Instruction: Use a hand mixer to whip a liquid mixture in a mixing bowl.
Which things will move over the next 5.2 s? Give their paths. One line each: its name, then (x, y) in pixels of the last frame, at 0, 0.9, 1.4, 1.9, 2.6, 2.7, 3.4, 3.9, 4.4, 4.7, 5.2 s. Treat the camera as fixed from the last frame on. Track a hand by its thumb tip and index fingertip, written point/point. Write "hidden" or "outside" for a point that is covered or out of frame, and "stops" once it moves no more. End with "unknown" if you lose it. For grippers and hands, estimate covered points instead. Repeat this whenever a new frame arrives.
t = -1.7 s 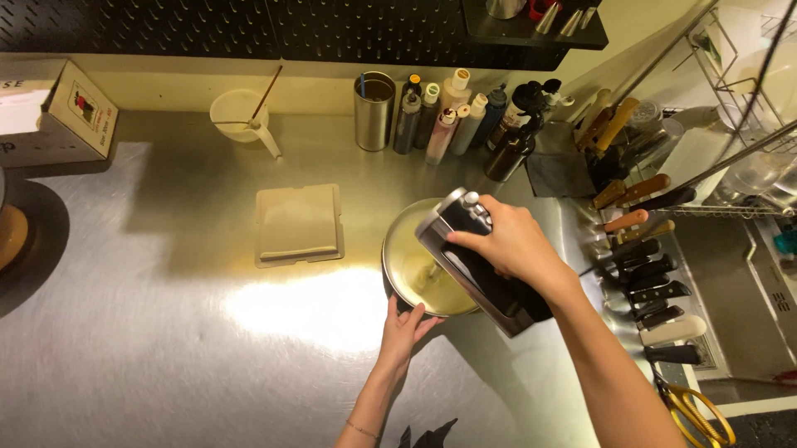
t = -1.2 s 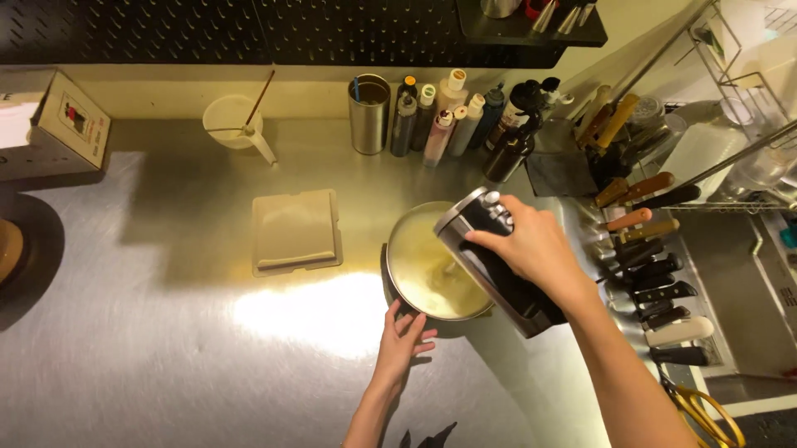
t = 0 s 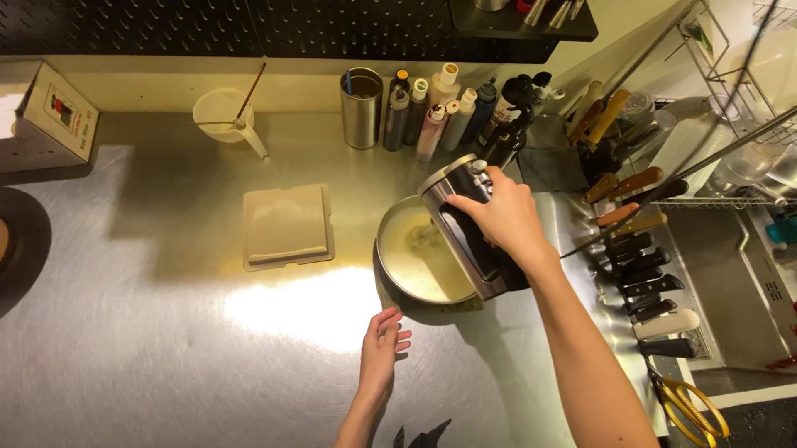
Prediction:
black and silver hand mixer: (473, 229) (489, 246) (487, 253) (485, 244) (465, 229) (462, 230) (453, 243) (447, 241) (497, 257) (488, 256) (480, 243)
left hand: (393, 326)/(397, 310) (416, 303)/(384, 285) (419, 306)/(391, 288) (416, 305)/(388, 286) (413, 304)/(386, 286) (413, 304)/(385, 287) (411, 304)/(386, 287) (411, 303)/(385, 287) (413, 305)/(386, 286) stops
right hand: (452, 201)/(482, 181) (460, 222)/(489, 194) (457, 232)/(481, 212) (460, 219)/(486, 204) (444, 204)/(475, 180) (438, 207)/(469, 184) (425, 221)/(450, 199) (420, 220)/(444, 191) (469, 237)/(494, 206) (458, 240)/(484, 218) (452, 222)/(475, 192)

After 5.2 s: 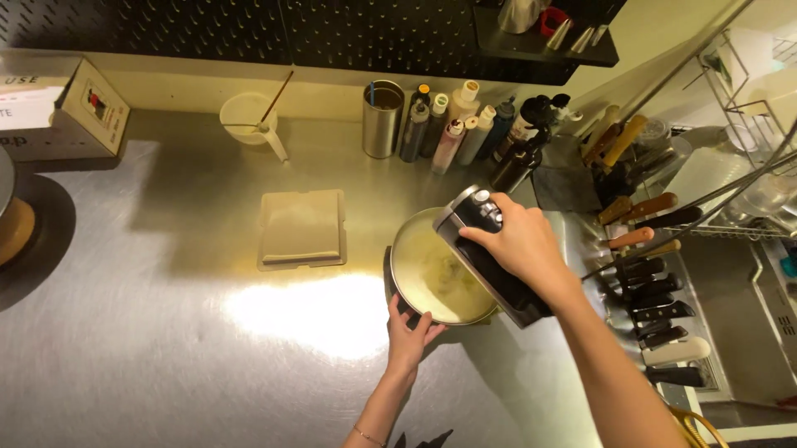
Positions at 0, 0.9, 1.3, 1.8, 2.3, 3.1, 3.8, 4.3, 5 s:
black and silver hand mixer: (494, 255) (492, 247) (481, 247) (477, 248) (478, 250) (479, 252) (479, 252) (477, 257) (507, 289)
right hand: (468, 234)/(491, 205) (467, 222)/(495, 204) (459, 224)/(489, 203) (453, 226)/(483, 203) (448, 229)/(476, 203) (446, 234)/(468, 203) (447, 234)/(470, 203) (449, 239)/(471, 208) (478, 273)/(491, 235)

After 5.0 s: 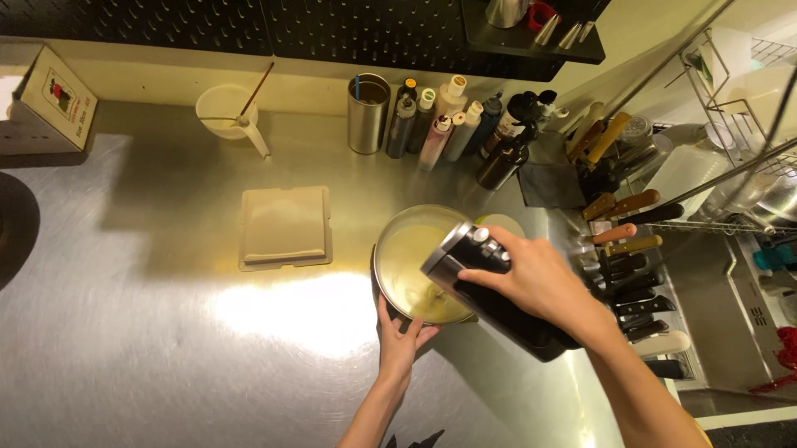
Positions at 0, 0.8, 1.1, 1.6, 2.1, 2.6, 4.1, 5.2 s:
black and silver hand mixer: (496, 289) (483, 262) (492, 259) (494, 273) (463, 251) (464, 250) (461, 261) (471, 266)
right hand: (467, 274)/(480, 234) (464, 244)/(486, 218) (468, 239)/(492, 217) (468, 252)/(487, 235) (437, 227)/(463, 206) (440, 226)/(467, 205) (439, 237)/(465, 219) (450, 247)/(472, 222)

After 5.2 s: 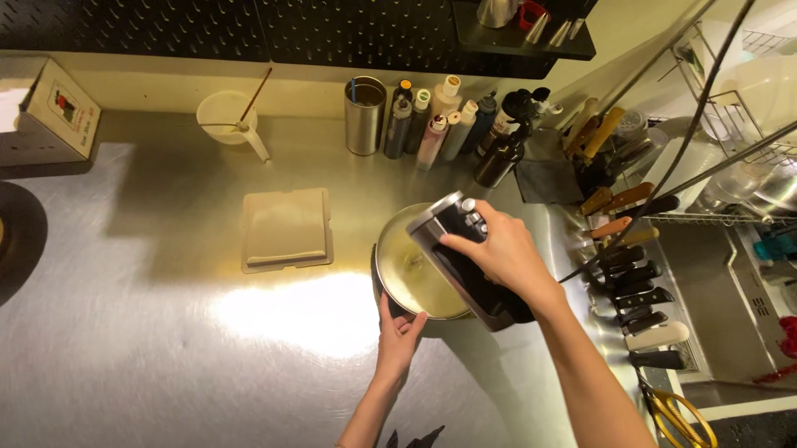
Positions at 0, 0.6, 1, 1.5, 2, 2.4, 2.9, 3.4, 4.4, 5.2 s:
black and silver hand mixer: (471, 260) (463, 239) (478, 271) (493, 259) (487, 251) (486, 246) (473, 241) (464, 234) (469, 245) (449, 252)
left hand: (423, 318)/(386, 293) (423, 319)/(385, 294) (423, 320)/(386, 295) (426, 321)/(387, 293) (424, 322)/(386, 295) (425, 318)/(385, 295) (424, 318)/(386, 294) (424, 318)/(386, 292) (392, 294)/(370, 284) (406, 319)/(377, 293)
right hand: (450, 242)/(471, 218) (446, 215)/(467, 198) (450, 251)/(468, 221) (468, 237)/(486, 211) (464, 230)/(487, 211) (463, 225)/(484, 212) (454, 214)/(477, 202) (442, 208)/(467, 199) (444, 222)/(470, 198) (422, 235)/(444, 205)

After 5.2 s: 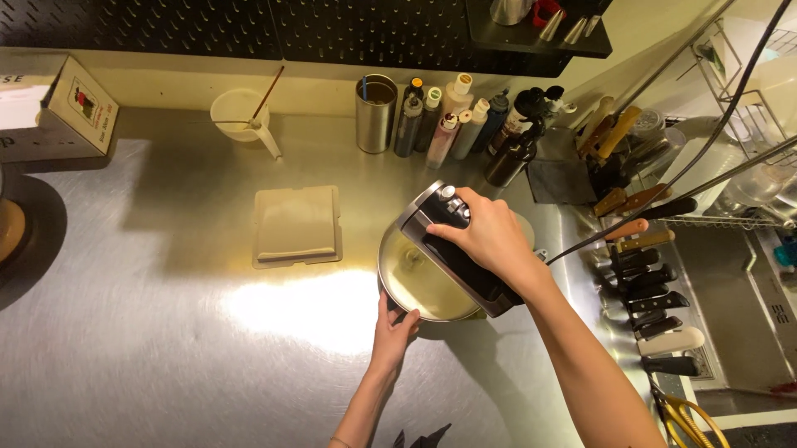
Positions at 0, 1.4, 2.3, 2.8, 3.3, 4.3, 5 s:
black and silver hand mixer: (461, 249) (464, 258) (468, 264) (467, 266) (510, 280) (500, 262) (486, 251)
left hand: (416, 315)/(387, 289) (402, 299)/(381, 281) (399, 299)/(385, 284) (411, 311)/(383, 288) (404, 304)/(384, 288) (428, 319)/(410, 300) (425, 314)/(402, 298)
right hand: (433, 231)/(456, 202) (436, 242)/(456, 208) (438, 249)/(460, 216) (439, 254)/(455, 219) (475, 260)/(497, 230) (474, 239)/(500, 219) (466, 226)/(494, 205)

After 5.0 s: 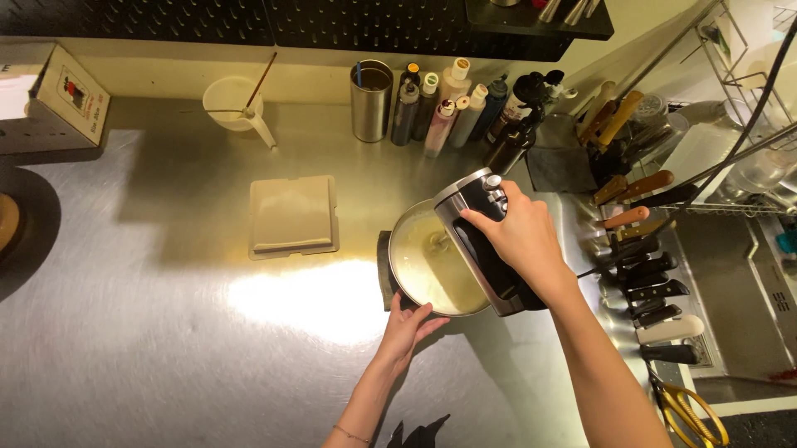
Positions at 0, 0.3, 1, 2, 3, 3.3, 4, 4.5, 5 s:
black and silver hand mixer: (489, 241) (480, 239) (480, 239) (471, 232) (486, 241) (490, 249) (488, 249) (474, 237) (467, 230)
right hand: (469, 216)/(497, 195) (458, 214)/(487, 191) (457, 213)/(489, 191) (449, 207)/(480, 187) (464, 222)/(492, 198) (466, 226)/(491, 205) (465, 228)/(490, 202) (451, 211)/(481, 195) (441, 207)/(473, 192)

